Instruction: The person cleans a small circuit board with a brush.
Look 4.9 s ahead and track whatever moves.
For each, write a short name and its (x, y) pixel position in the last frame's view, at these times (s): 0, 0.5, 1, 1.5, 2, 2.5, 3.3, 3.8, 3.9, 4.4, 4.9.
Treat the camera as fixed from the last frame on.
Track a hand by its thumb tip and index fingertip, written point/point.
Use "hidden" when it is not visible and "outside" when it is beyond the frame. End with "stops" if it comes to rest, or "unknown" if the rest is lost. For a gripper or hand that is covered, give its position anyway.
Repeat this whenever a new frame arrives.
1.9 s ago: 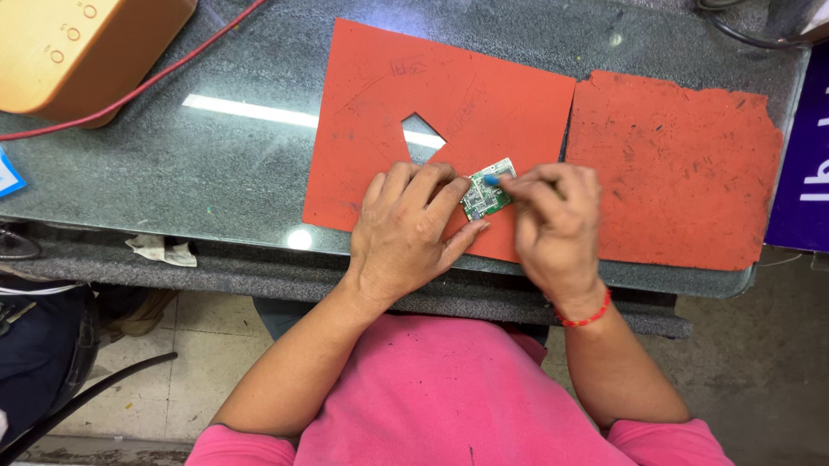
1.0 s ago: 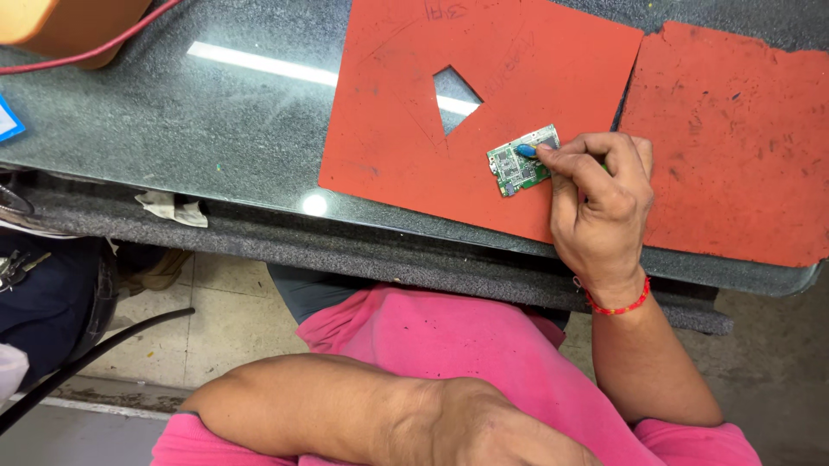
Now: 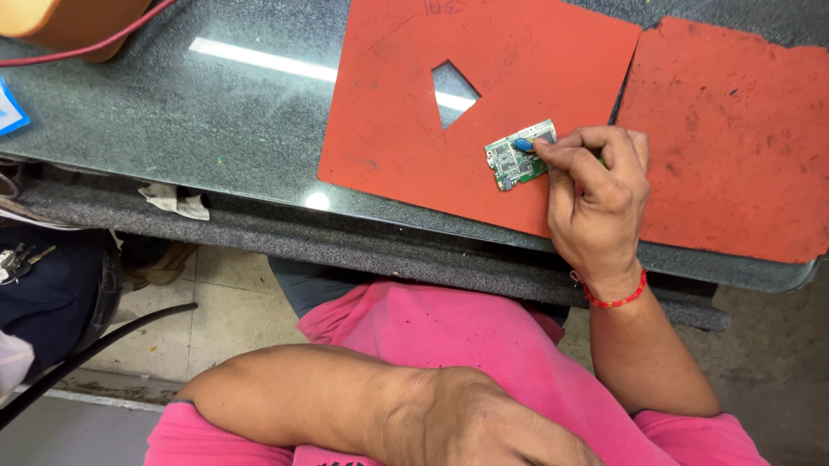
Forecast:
brush with blue head and yellow handle: (530, 146) (528, 146) (528, 146) (516, 159) (505, 173) (514, 156) (550, 134) (512, 158) (511, 153) (529, 157) (501, 163)
left hand: (537, 461)/(561, 465) (537, 446)/(568, 456) (518, 461)/outside (543, 235)/(543, 170) (507, 193)/(490, 134) (505, 195)/(485, 134) (508, 196)/(486, 138) (507, 193)/(489, 133) stops
right hand: (551, 154)/(542, 152) (547, 151)/(539, 153) (548, 155)/(539, 148) (554, 158)/(541, 150) (541, 185)/(516, 177) (539, 169)/(511, 159) (578, 141)/(559, 140) (538, 169)/(514, 163) (543, 164)/(516, 158) (570, 174)/(540, 163) (536, 176)/(511, 167)

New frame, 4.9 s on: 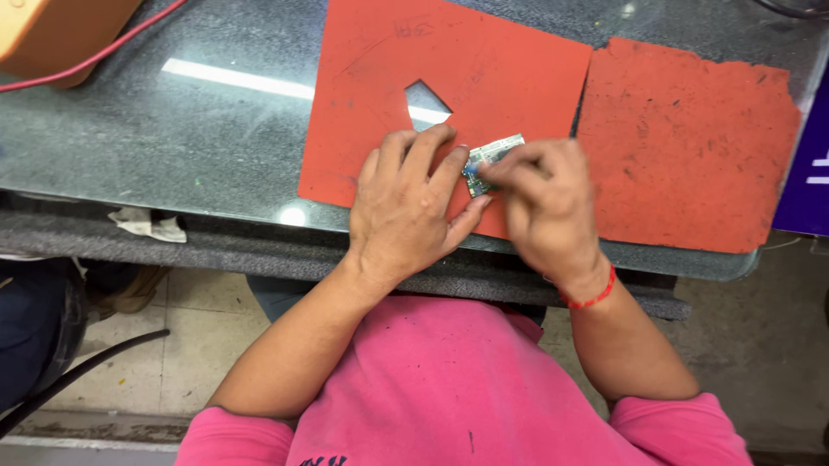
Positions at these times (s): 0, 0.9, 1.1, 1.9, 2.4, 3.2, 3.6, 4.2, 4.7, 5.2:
small green circuit board: (495, 163) (495, 167) (490, 182) (497, 180) (494, 178) (497, 186) stops
brush with blue head and yellow handle: (478, 171) (495, 177) (506, 176) (482, 196) (487, 198) (501, 172) (487, 190) (513, 159) (512, 178) (507, 198)
left hand: (480, 200)/(461, 144) (481, 201)/(461, 147) (477, 214)/(460, 166) (481, 211)/(474, 161) (478, 206)/(473, 157) (484, 210)/(483, 162) (484, 206)/(483, 156) (487, 212)/(487, 164) stops
right hand: (512, 182)/(488, 175) (527, 187)/(507, 181) (541, 192)/(514, 182) (518, 204)/(494, 200) (517, 203)/(500, 204) (532, 187)/(509, 176) (517, 196)/(498, 195) (542, 168)/(521, 157) (540, 187)/(527, 183) (537, 201)/(526, 203)

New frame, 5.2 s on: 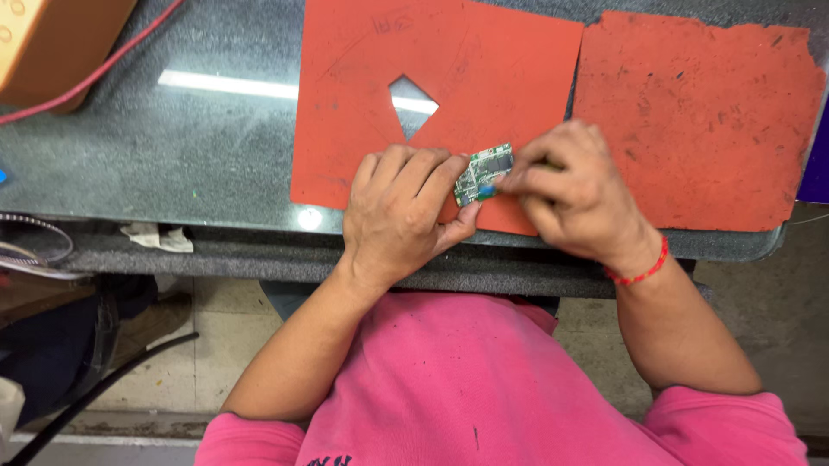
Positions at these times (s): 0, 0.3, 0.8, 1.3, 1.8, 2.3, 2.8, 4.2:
brush with blue head and yellow handle: (494, 189) (507, 175) (507, 155) (514, 145) (517, 147) (509, 143) (503, 159) (508, 153)
right hand: (525, 189)/(513, 192) (534, 178)/(519, 183) (538, 156)/(520, 152) (548, 154)/(526, 145) (545, 154)/(528, 144) (536, 152)/(517, 141) (533, 166)/(516, 158) (535, 162)/(518, 149)

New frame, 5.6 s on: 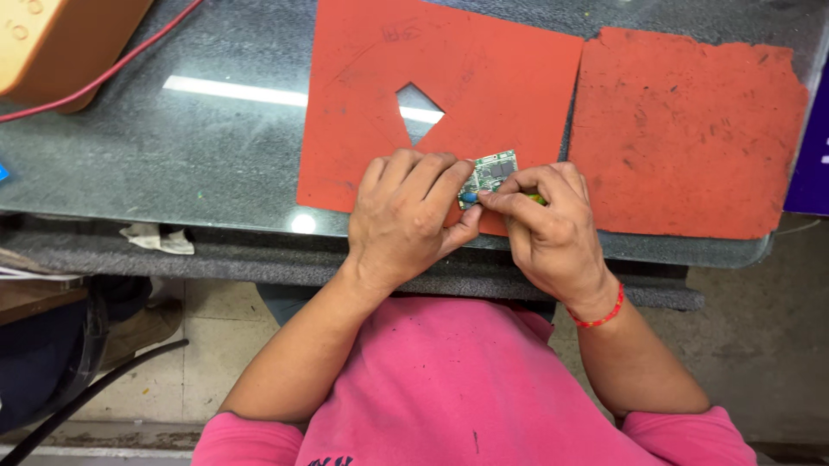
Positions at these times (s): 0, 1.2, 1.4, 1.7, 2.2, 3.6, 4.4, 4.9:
brush with blue head and yellow handle: (475, 197) (499, 173) (475, 197) (471, 198) (477, 186) (512, 166) (476, 190) (489, 186)
right hand: (511, 205)/(488, 201) (530, 187)/(510, 176) (506, 207)/(485, 201) (503, 206)/(482, 203) (517, 198)/(488, 191) (540, 176)/(522, 172) (498, 199)/(476, 193) (528, 189)/(501, 188)

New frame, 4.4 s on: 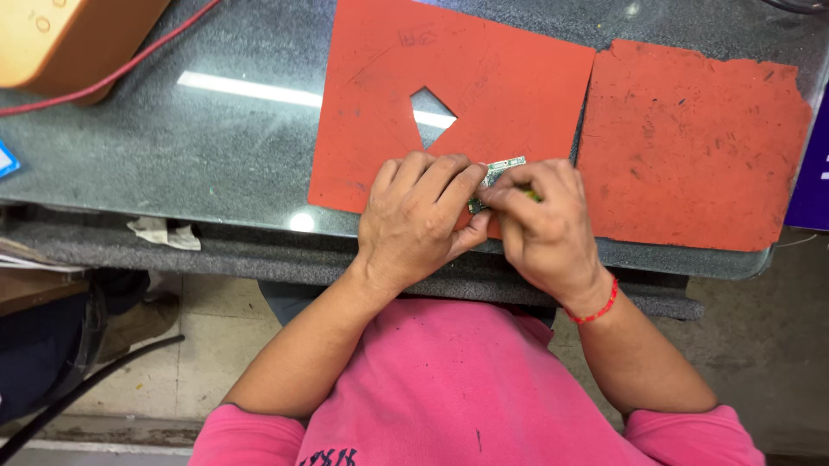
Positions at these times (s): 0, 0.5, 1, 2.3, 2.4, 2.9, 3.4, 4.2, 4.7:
brush with blue head and yellow handle: (487, 194) (499, 191) (521, 187) (533, 165) (493, 194) (475, 197) (493, 203) (493, 210) (490, 210)
left hand: (481, 212)/(479, 164) (482, 212)/(479, 169) (482, 213)/(477, 171) (487, 251)/(479, 206) (484, 250)/(483, 208) (483, 243)/(491, 215) (480, 246)/(491, 217) stops
right hand: (508, 204)/(487, 197) (538, 195)/(511, 193) (551, 184)/(533, 191) (552, 169)/(542, 164) (528, 207)/(504, 198) (505, 210)/(489, 203) (531, 217)/(507, 210) (519, 219)/(506, 215) (520, 219)/(502, 216)

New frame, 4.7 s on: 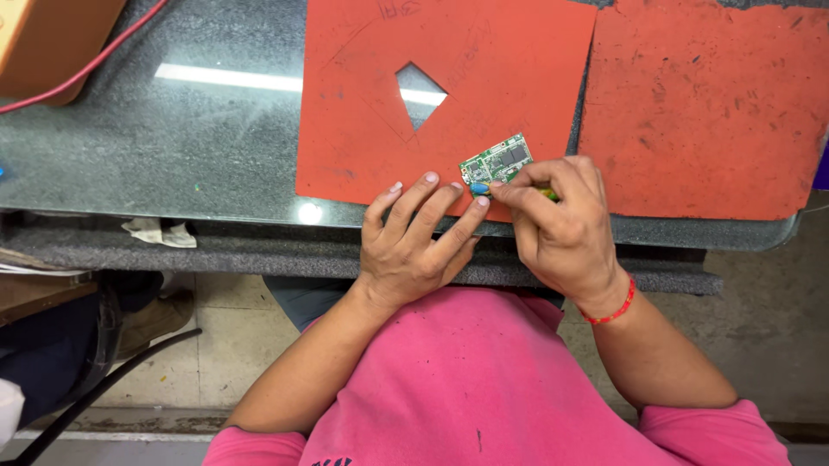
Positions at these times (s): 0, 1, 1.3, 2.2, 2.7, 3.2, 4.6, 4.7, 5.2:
small green circuit board: (497, 164) (493, 171) (494, 171) (470, 172) (469, 160) (470, 161) (474, 161) (475, 164) (481, 165)
brush with blue head and yellow handle: (486, 189) (508, 158) (482, 190) (513, 146) (485, 148) (477, 135) (489, 150) (497, 151) (493, 144)
left hand: (477, 230)/(485, 197) (472, 230)/(482, 201) (473, 238)/(481, 207) (466, 208)/(446, 164) (461, 190)/(449, 128) (461, 190)/(448, 128) (460, 191)/(451, 134) (460, 194)/(453, 138) (470, 198)/(459, 144)
right hand: (518, 197)/(498, 195) (536, 175)/(510, 167) (520, 202)/(492, 195) (533, 157)/(516, 160) (513, 151)/(495, 146) (502, 148)/(480, 141) (529, 148)/(502, 145) (533, 164)/(504, 159) (521, 166)/(493, 156)

